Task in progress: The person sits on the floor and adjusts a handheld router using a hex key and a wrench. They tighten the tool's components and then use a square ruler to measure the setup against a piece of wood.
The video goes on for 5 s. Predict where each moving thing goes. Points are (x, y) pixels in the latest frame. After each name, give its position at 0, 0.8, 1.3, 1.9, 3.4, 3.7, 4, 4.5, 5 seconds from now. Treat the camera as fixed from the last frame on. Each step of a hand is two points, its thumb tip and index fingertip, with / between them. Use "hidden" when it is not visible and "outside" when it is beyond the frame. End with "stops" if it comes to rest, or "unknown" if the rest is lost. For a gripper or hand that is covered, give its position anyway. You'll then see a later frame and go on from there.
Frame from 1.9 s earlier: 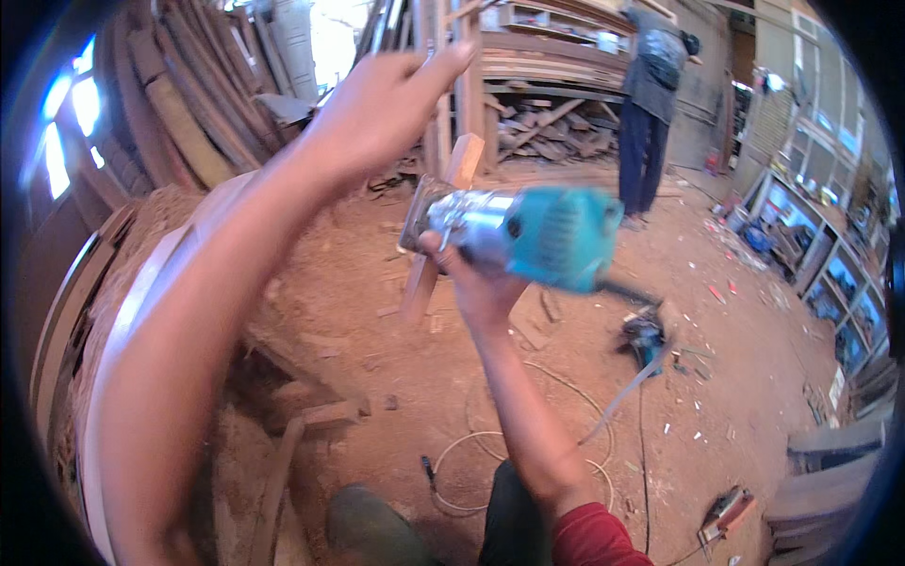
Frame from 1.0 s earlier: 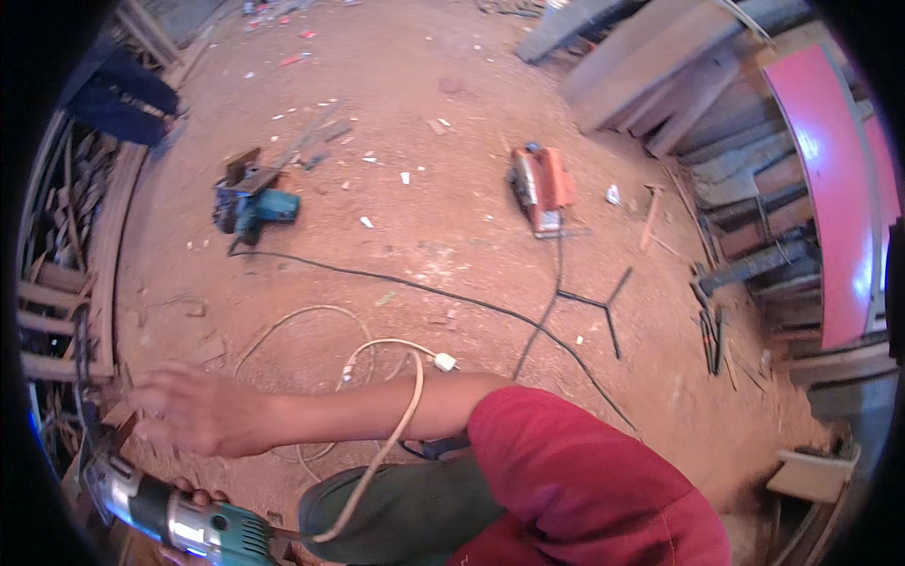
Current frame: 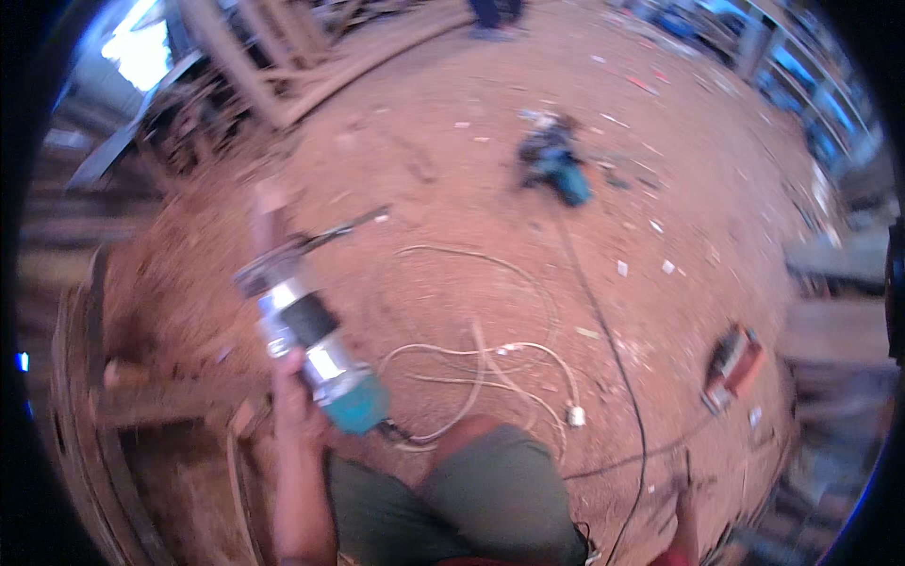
teal and silver trim router with wooden fence: (314, 340) (266, 389) (239, 396) (251, 402) (245, 399) (243, 401) (242, 400) (241, 404) (244, 408)
black Y-shaped socket wrench: (687, 488) (630, 247) (328, 332) (310, 383) (343, 356) (360, 359) (357, 352) (366, 363) (387, 371)
left hand: (296, 349)/(313, 316) (244, 405)/(264, 354) (218, 406)/(233, 364) (239, 418)/(241, 366) (245, 417)/(236, 364) (246, 418)/(231, 365) (241, 417)/(234, 364) (244, 423)/(229, 368) (243, 428)/(235, 370)
right hand: (685, 489)/(697, 480) (611, 239)/(606, 234) (295, 362)/(296, 337) (320, 394)/(310, 383) (342, 370)/(355, 346) (328, 360)/(349, 325) (354, 398)/(334, 308) (339, 366)/(379, 364) (336, 383)/(346, 351)

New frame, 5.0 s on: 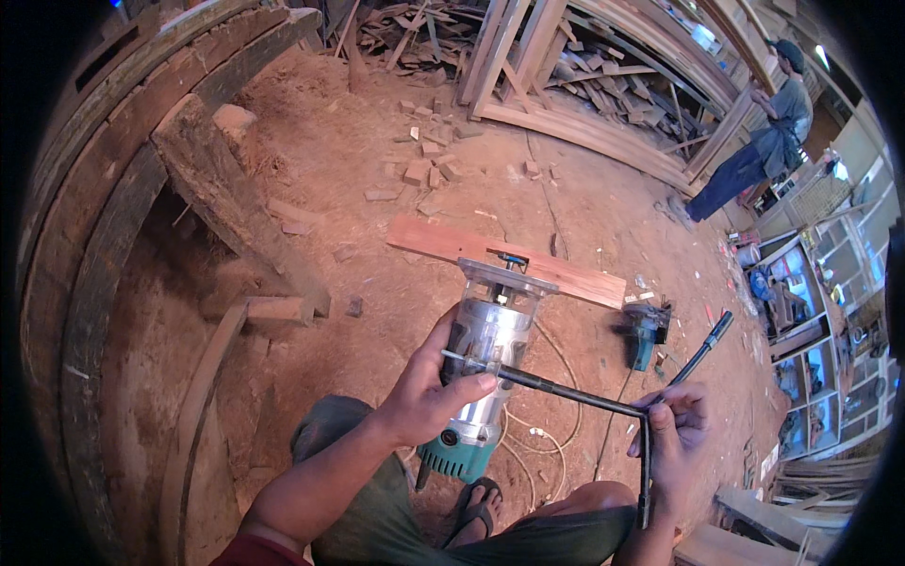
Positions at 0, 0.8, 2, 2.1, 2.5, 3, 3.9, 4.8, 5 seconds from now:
black Y-shaped socket wrench: (646, 412) (627, 409) (643, 409) (641, 409) (638, 407) (645, 397) (607, 385) (642, 395) (635, 389)
left hand: (492, 379)/(485, 307) (481, 370)/(474, 305) (488, 368)/(487, 313) (489, 367)/(487, 316) (487, 366)/(485, 318) (507, 390)/(492, 320) (505, 385)/(470, 289) (509, 385)/(491, 316) (505, 383)/(485, 310)
right hand: (655, 405)/(668, 391) (602, 426)/(631, 377) (636, 411)/(640, 404) (632, 411)/(639, 404) (625, 408)/(634, 407) (643, 396)/(654, 393) (599, 362)/(596, 366) (642, 387)/(658, 388) (633, 381)/(650, 382)

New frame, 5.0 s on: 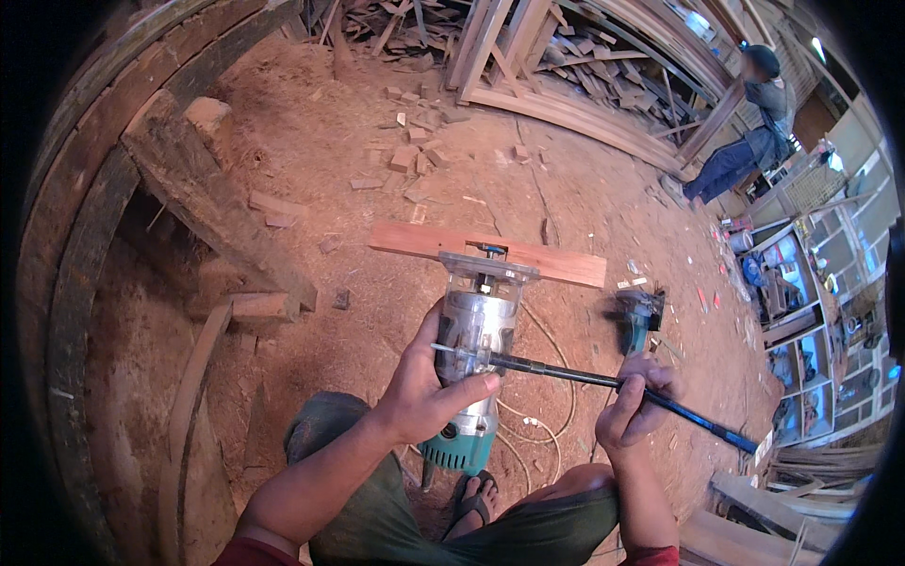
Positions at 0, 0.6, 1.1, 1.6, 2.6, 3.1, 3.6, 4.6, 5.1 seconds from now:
teal and silver trim router with wooden fence: (475, 347) (470, 334) (479, 336) (486, 344) (500, 361) (500, 365) (473, 351) (480, 366) (481, 340)
black Y-shaped socket wrench: (632, 385) (607, 365) (588, 363) (577, 367) (582, 385) (578, 389) (641, 383) (645, 416) (566, 498)
left hand: (495, 381)/(473, 304) (491, 378)/(442, 279) (493, 382)/(440, 284) unknown
right hand: (630, 376)/(648, 377) (611, 343)/(611, 340) (584, 345)/(584, 344) (567, 353)/(566, 353) (568, 373)/(563, 375) (563, 376)/(559, 378) (644, 359)/(653, 353) (626, 408)/(644, 414) (572, 491)/(579, 494)

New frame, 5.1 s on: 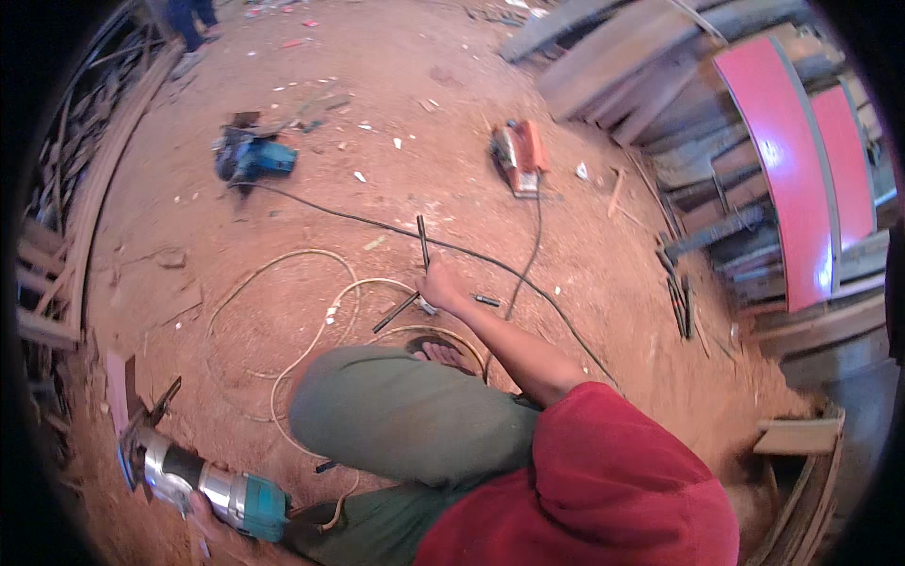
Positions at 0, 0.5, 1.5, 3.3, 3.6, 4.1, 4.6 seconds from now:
teal and silver trim router with wooden fence: (191, 481) (222, 417) (238, 395) (282, 449) (274, 467) (298, 484) (298, 484)
black Y-shaped socket wrench: (428, 286) (475, 277) (475, 277) (475, 277) (475, 277) (475, 277) (486, 267)
screwdriver with black and yellow handle: hidden hidden (601, 425) (258, 423) (233, 456) (222, 550) (248, 556)
left hand: (186, 495)/(192, 467) (217, 381)/(231, 370) (243, 325)/(258, 321) (305, 458)/(253, 472) (305, 483)/(247, 498) outside/(200, 546) outside/(229, 557)
right hand: (421, 277)/(432, 262) (517, 278)/(520, 262) (607, 414)/(606, 415) (267, 443)/(239, 384) (252, 480)/(210, 428) (249, 505)/(199, 477) (478, 270)/(497, 268)

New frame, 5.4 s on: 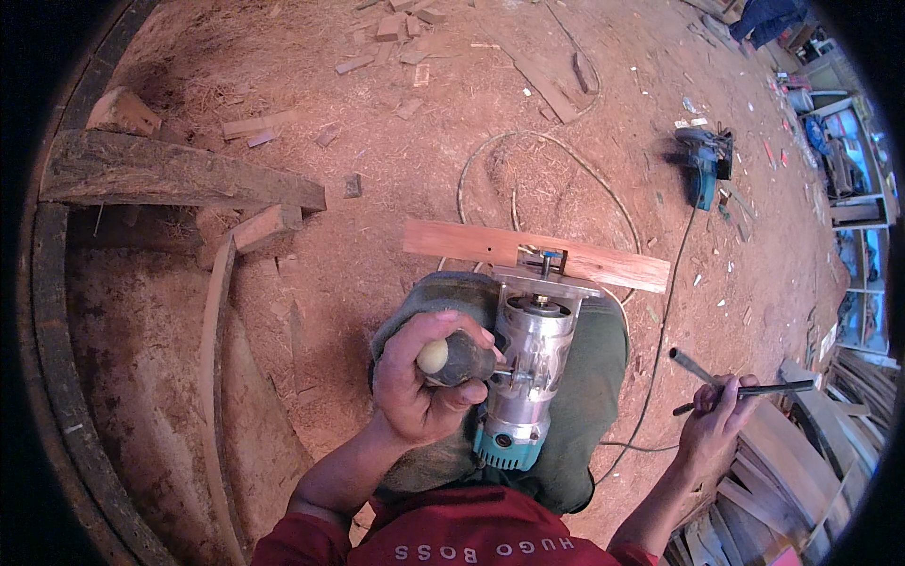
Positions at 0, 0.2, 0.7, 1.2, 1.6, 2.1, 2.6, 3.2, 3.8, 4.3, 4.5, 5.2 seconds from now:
black Y-shaped socket wrench: (728, 392) (705, 410) (690, 414) (689, 423) (687, 429) (687, 423) (685, 423) (684, 427) stops
screwdriver with black and yellow handle: (458, 359) (459, 363) (453, 373) (448, 379) (442, 374) (442, 369) (441, 371) (445, 379) (440, 395) (447, 395) (440, 409) (433, 400)
left hand: (487, 403)/(447, 314) (484, 404)/(445, 316) (475, 408)/(434, 329) (472, 406)/(432, 343) (472, 394)/(428, 336) (469, 383)/(430, 333) (473, 386)/(436, 336) (478, 394)/(442, 345) (478, 401)/(435, 367) (402, 366)/(446, 381) (388, 369)/(441, 394) (376, 348)/(425, 387)
right hand: (733, 382)/(737, 384) (698, 406)/(728, 400) (668, 414)/(707, 414) (662, 429)/(698, 436) (650, 446)/(692, 449) (657, 437)/(697, 444) (668, 427)/(703, 435) (673, 421)/(705, 432) (674, 419)/(708, 427) (668, 420)/(705, 428) (667, 423)/(705, 429) (661, 426)/(702, 434)

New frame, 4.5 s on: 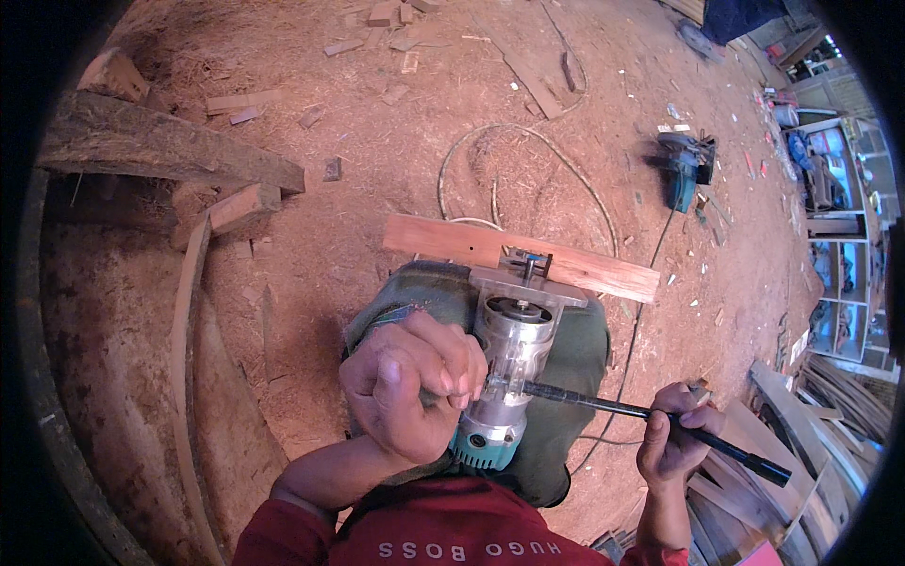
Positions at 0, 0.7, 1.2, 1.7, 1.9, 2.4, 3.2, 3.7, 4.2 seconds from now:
screwdriver with black and yellow handle: (431, 396) (422, 387) (419, 391) (417, 391) (414, 379) (411, 370) (411, 381) (417, 384) (412, 373)
left hand: (379, 354)/(431, 381) (363, 333)/(413, 374) (362, 341)/(413, 378) (361, 334)/(414, 377) (363, 320)/(409, 363) (374, 312)/(415, 362) (367, 331)/(418, 371) (368, 328)/(416, 368) (363, 316)/(408, 357)
right hand: (648, 413)/(685, 420) (641, 416)/(682, 424) (645, 412)/(681, 420) (650, 415)/(684, 419) (653, 416)/(687, 423) (660, 418)/(687, 419) (657, 423)/(686, 424) (641, 431)/(687, 432) (628, 432)/(683, 436)

